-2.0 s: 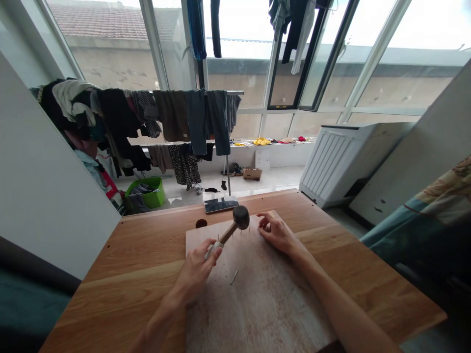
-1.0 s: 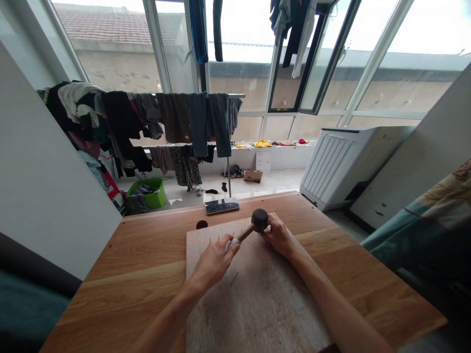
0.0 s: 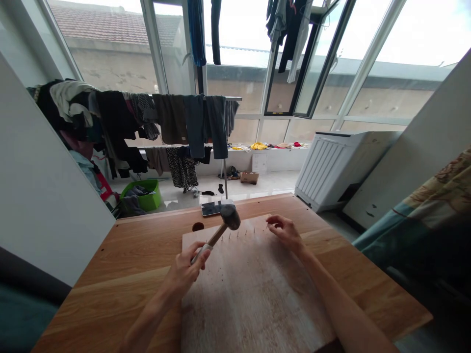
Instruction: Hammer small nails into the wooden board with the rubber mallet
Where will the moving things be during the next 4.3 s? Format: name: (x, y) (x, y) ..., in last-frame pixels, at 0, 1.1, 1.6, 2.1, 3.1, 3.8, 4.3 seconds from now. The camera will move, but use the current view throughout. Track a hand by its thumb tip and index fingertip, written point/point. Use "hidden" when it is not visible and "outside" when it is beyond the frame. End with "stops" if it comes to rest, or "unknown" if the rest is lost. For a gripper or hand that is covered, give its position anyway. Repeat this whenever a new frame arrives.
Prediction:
black rubber mallet: (215, 238) (250, 233) (264, 269) (259, 270) stops
left hand: (210, 249)/(209, 249) (244, 244)/(243, 245) (245, 289)/(255, 270) (198, 313)/(195, 293) (201, 297)/(207, 287) (210, 233)/(209, 224) (218, 231)/(220, 223)
right hand: (270, 224)/(267, 222) (267, 229)/(265, 215) (297, 248)/(289, 233) (312, 296)/(303, 273) (349, 295)/(330, 280) (258, 222)/(255, 226) (246, 227)/(246, 230)

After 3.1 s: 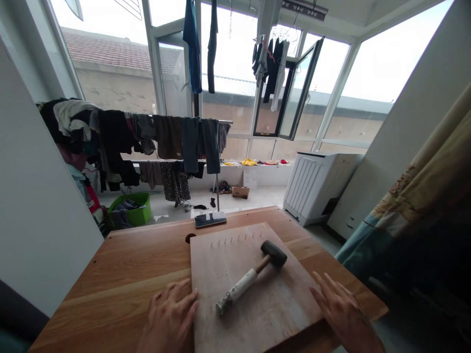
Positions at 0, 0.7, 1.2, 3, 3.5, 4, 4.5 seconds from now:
pale wooden board: (244, 278) (244, 278) (244, 278) (198, 288) (137, 305) (207, 291) (215, 289)
small metal nail: hidden hidden hidden (162, 255) (162, 255) (162, 255) (175, 253)
left hand: (193, 305)/(199, 295) (203, 244)/(202, 236) (210, 242)/(212, 234) (129, 335)/(135, 309) unknown
right hand: (325, 297)/(310, 285) (246, 233)/(244, 237) (236, 238)/(236, 241) (257, 297)/(255, 274) (200, 321)/(194, 292) (256, 284)/(255, 274) (209, 298)/(211, 283)

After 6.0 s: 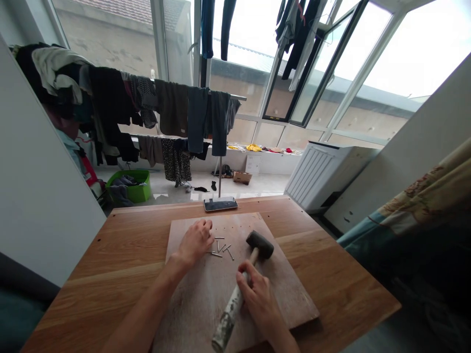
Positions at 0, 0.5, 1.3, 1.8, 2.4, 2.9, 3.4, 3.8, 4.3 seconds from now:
black rubber mallet: (247, 273) (247, 256) (242, 240) (249, 239) (267, 227) (272, 237) (273, 235) (278, 236) (276, 240)
small metal nail: hidden hidden (195, 221) (196, 225) (199, 225) (245, 220) stops
left hand: (210, 234)/(211, 232) (207, 234)/(211, 237) (196, 224)/(201, 222) (198, 225)/(200, 224) (201, 224)/(203, 224) (247, 217)/(249, 216) (247, 215)/(248, 213) (250, 219)/(249, 217) (249, 219)/(251, 217)
right hand: (238, 275)/(234, 277) (248, 265)/(251, 242) (238, 239)/(238, 236) (238, 228)/(237, 236) (263, 223)/(260, 217) (260, 229)/(257, 226) (257, 220)/(260, 220) (261, 219)/(262, 222) (258, 222)/(258, 224)

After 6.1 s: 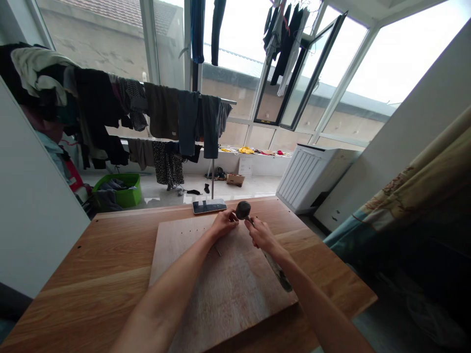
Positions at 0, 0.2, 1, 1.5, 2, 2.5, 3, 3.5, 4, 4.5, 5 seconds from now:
black rubber mallet: (258, 238) (262, 239) (262, 242) (262, 242) (262, 241) (262, 241) (259, 238) (251, 238) (261, 244) (263, 252) (263, 251)
small metal nail: (199, 241) (199, 241) (199, 241) (199, 241) (199, 241) (199, 241) (199, 241) (199, 241) (199, 241) (215, 229) (224, 224)
left hand: (237, 223)/(239, 216) (240, 222)/(237, 212) (214, 251)/(214, 247) (225, 224)/(228, 227) (226, 224)/(230, 227) (230, 224)/(230, 223) (230, 222)/(230, 222) (229, 223)/(231, 223) (220, 217)/(222, 214) (211, 231)/(213, 230) (221, 225)/(222, 224)
right hand: (244, 220)/(245, 226) (250, 221)/(249, 228) (251, 228)/(250, 230) (251, 226)/(251, 229) (250, 227)/(251, 229) (251, 227)/(250, 229) (247, 223)/(246, 229) (238, 224)/(237, 229) (246, 230)/(247, 237) (250, 237)/(249, 244) (250, 237)/(250, 245)

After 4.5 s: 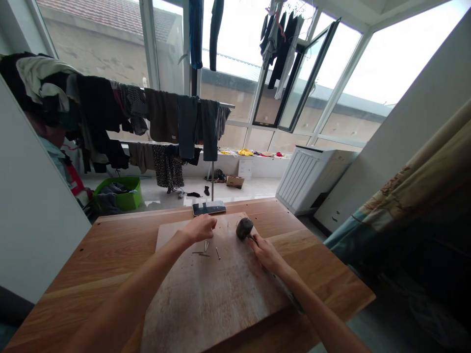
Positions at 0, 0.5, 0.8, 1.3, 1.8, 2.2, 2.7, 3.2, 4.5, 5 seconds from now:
black rubber mallet: (262, 253) (262, 252) (261, 252) (244, 239) (245, 242) (251, 255) (250, 254) (250, 255) (246, 253) (245, 253)
small metal nail: (213, 230) (221, 226) (220, 226) (222, 226) (222, 227) hidden hidden hidden hidden (212, 228)
small metal nail: (206, 246) (206, 246) hidden hidden hidden hidden hidden hidden hidden (199, 220)
left hand: (211, 233)/(213, 232) (221, 227)/(222, 226) (221, 227)/(222, 226) (221, 228)/(223, 227) (221, 227)/(221, 225) (206, 243)/(208, 238) (210, 234)/(213, 234) (212, 227)/(213, 227) (209, 249)/(209, 244) (203, 224)/(203, 223)
right hand: (250, 239)/(248, 245) (250, 238)/(250, 246) (249, 239)/(249, 246) (231, 227)/(232, 233) (233, 230)/(233, 237) (239, 242)/(239, 248) (238, 241)/(238, 246) (238, 241)/(239, 247) (233, 241)/(233, 247) (233, 242)/(232, 247)

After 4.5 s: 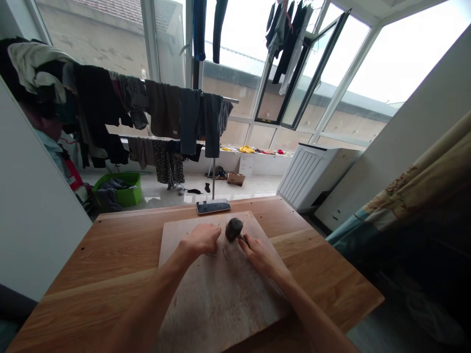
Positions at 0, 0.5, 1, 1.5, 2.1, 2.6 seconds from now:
black rubber mallet: (252, 253) (251, 253) (249, 253) (232, 243) (255, 252) (255, 254)
small metal nail: hidden (204, 219) (209, 226) stops
small metal nail: (224, 253) (224, 253) (224, 253) (224, 253) (209, 237) (198, 225)
left hand: (214, 249)/(214, 244) (208, 222)/(208, 222) (210, 228)/(211, 225) (207, 229)/(210, 215) (224, 255)/(226, 260) (202, 226)/(202, 222)
right hand: (239, 240)/(239, 247) (239, 241)/(238, 247) (236, 238)/(236, 246) (219, 230)/(220, 238) (242, 242)/(243, 249) (242, 241)/(244, 250)

